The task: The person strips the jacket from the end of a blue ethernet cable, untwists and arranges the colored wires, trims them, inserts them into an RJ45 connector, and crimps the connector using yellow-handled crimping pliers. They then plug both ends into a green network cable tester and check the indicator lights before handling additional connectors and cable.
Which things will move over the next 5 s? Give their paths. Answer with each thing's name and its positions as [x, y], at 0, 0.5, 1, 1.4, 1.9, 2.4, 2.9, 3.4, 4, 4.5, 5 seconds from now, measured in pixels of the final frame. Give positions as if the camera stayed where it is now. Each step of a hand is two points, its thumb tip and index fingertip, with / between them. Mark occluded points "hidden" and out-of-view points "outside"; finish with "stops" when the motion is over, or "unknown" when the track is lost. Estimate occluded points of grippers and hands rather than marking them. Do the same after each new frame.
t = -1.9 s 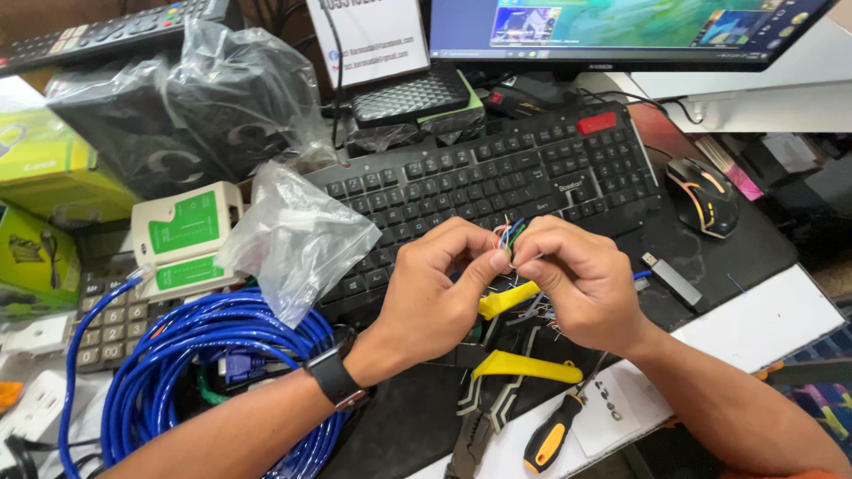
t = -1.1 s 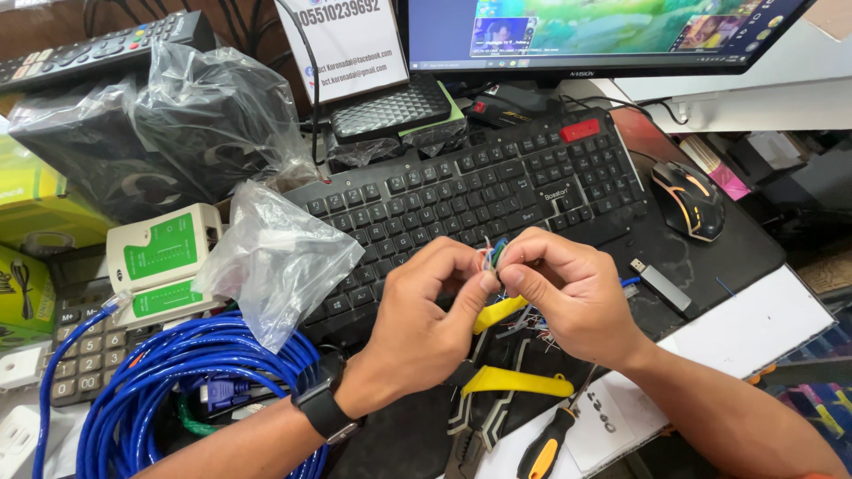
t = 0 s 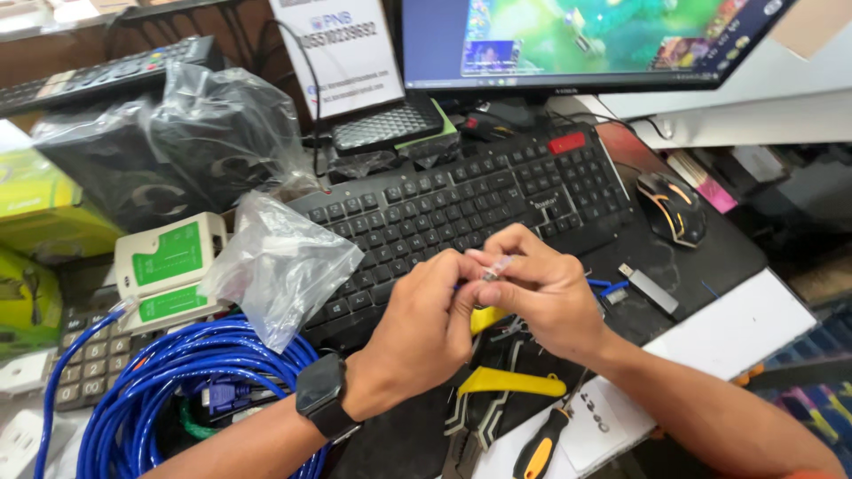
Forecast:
left hand: [481, 284]/[476, 279] [487, 298]/[477, 290] [502, 301]/[484, 300] [501, 296]/[482, 295] [500, 293]/[488, 295] [500, 294]/[484, 300] [496, 291]/[492, 283] [496, 290]/[479, 294] [496, 293]/[480, 301] [495, 294]/[480, 296] [497, 301]/[484, 303]
right hand: [482, 294]/[469, 264] [494, 297]/[487, 277] [510, 268]/[510, 282] [518, 256]/[513, 271] [501, 286]/[489, 278] [504, 266]/[513, 270] [506, 257]/[513, 272] [493, 288]/[494, 281] [503, 268]/[511, 274] [498, 281]/[505, 253] [508, 274]/[538, 247]

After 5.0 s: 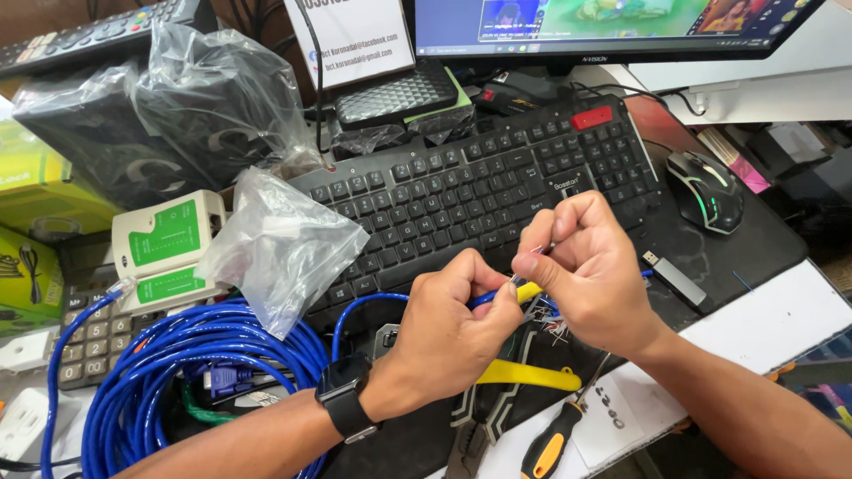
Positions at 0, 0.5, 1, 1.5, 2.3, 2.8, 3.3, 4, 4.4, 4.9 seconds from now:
left hand: [513, 292]/[497, 294] [503, 281]/[494, 284] [508, 283]/[498, 284] [497, 275]/[491, 277] [495, 273]/[487, 273] [494, 272]/[488, 273] [501, 279]/[492, 277] [514, 290]/[495, 293] [511, 290]/[495, 293] [505, 283]/[490, 290]
right hand: [525, 262]/[560, 234] [577, 229]/[515, 217] [519, 275]/[520, 275] [536, 265]/[527, 224] [531, 263]/[528, 238] [527, 265]/[532, 247] [521, 294]/[505, 238] [520, 262]/[530, 265] [522, 258]/[529, 277] [519, 261]/[522, 277]

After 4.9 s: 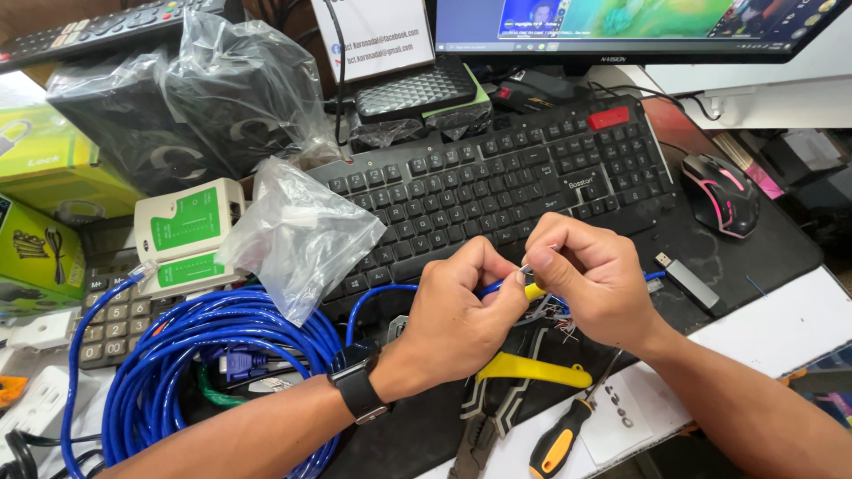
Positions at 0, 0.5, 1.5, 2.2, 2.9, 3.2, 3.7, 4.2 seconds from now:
yellow-handled crimping pliers: [498, 345] [498, 345] [512, 313] [635, 159] [534, 214] [525, 231] [518, 235] [513, 239]
left hand: [521, 277]/[506, 284] [502, 257]/[497, 263] [501, 267]/[495, 270] [503, 261]/[496, 270] [513, 279]/[505, 284] [511, 278]/[506, 280] [508, 274]/[503, 274] [511, 272]/[503, 273]
right hand: [536, 256]/[538, 272] [537, 249]/[516, 247] [565, 355]/[511, 278] [721, 249]/[624, 162] [582, 285]/[520, 220] [556, 307]/[516, 242] [540, 308]/[522, 277] [527, 306]/[507, 269]

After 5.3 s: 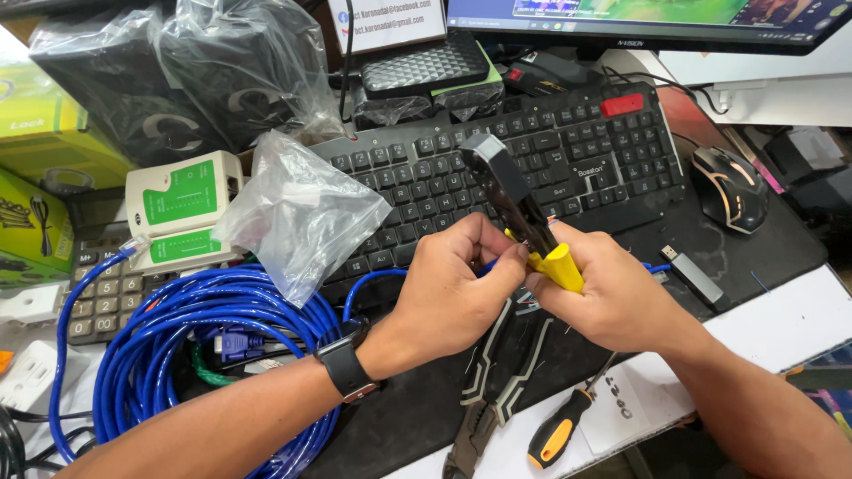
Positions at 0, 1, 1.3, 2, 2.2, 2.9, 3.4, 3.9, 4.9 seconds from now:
blue ethernet cable: [248, 295] [249, 296] [251, 295] [252, 295] [252, 294] [258, 291] [268, 292] [269, 293] [247, 297]
yellow-handled crimping pliers: [527, 220] [537, 218] [537, 219] [537, 223] [556, 200] [586, 306] [528, 307] stops
clear RJ45 connector: hidden hidden hidden hidden hidden hidden hidden [634, 290] [528, 192]
right hand: [530, 284]/[520, 263] [524, 274]/[528, 255] [524, 271]/[525, 252] [526, 272]/[522, 253] [530, 264]/[533, 237] [626, 358]/[558, 268] [556, 358]/[512, 263] [635, 316]/[611, 276] [538, 188]/[525, 176]

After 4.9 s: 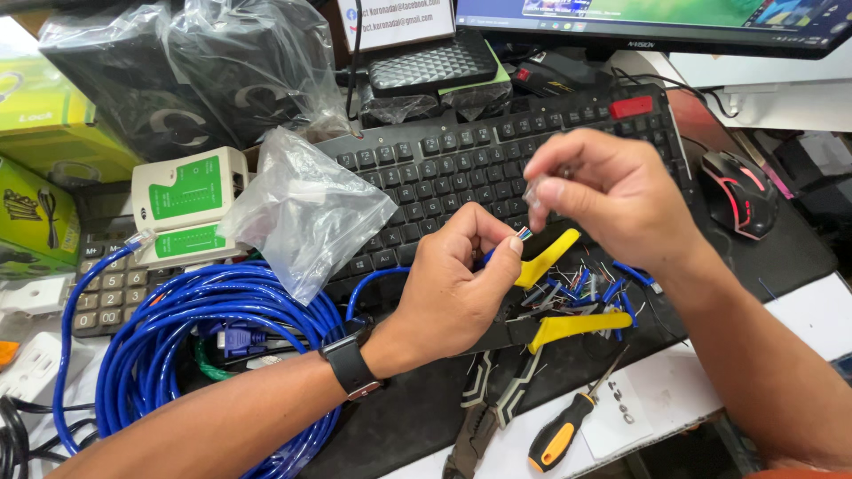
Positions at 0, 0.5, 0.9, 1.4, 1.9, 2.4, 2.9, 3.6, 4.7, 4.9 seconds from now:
clear RJ45 connector: [535, 194] [540, 217] [537, 231] [534, 235] [540, 243] [541, 258] [542, 263] stops
left hand: [518, 246]/[511, 248] [519, 249]/[513, 249] [520, 250]/[512, 251] [520, 253]/[515, 252] [526, 256]/[518, 257] [528, 269]/[509, 233] [529, 274]/[513, 241] [533, 274]/[535, 256] [533, 277]/[546, 278] [533, 275]/[546, 279]
right hand: [545, 190]/[532, 178] [556, 217]/[542, 203] [558, 223]/[541, 214] [556, 228]/[541, 217] [562, 243]/[541, 229] [563, 251]/[543, 241] stops

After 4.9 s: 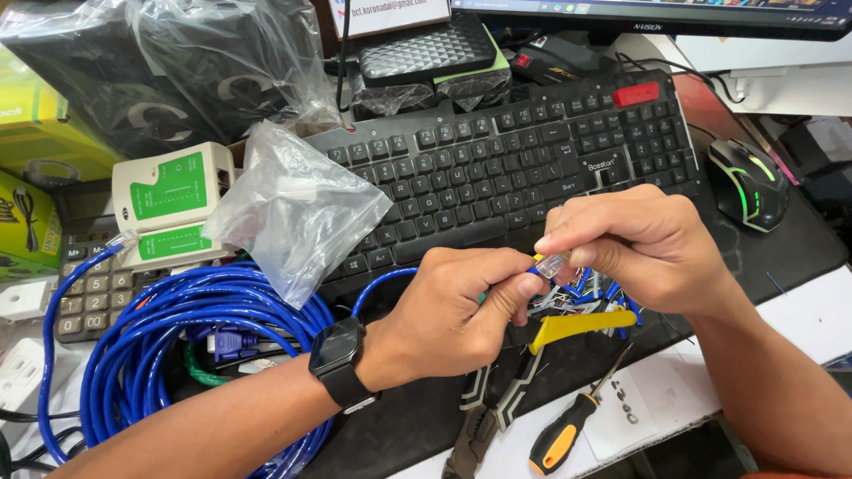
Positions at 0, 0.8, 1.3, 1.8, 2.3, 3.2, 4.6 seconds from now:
blue ethernet cable: [240, 295] [238, 298] [238, 297] [238, 297] [240, 299] [224, 306] [217, 307]
clear RJ45 connector: [550, 265] [545, 264] [540, 264] [534, 253] [525, 221] [483, 182] [434, 296]
left hand: [534, 279]/[548, 283] [530, 277]/[539, 287] [525, 274]/[533, 288] [530, 265]/[536, 272] [514, 228]/[535, 228] [488, 197]/[496, 186] [419, 305]/[412, 300]
right hand: [568, 254]/[549, 246] [562, 255]/[543, 245] [556, 254]/[539, 246] [552, 249]/[534, 236] [544, 233]/[533, 165] [509, 260]/[492, 243] [480, 308]/[456, 287]

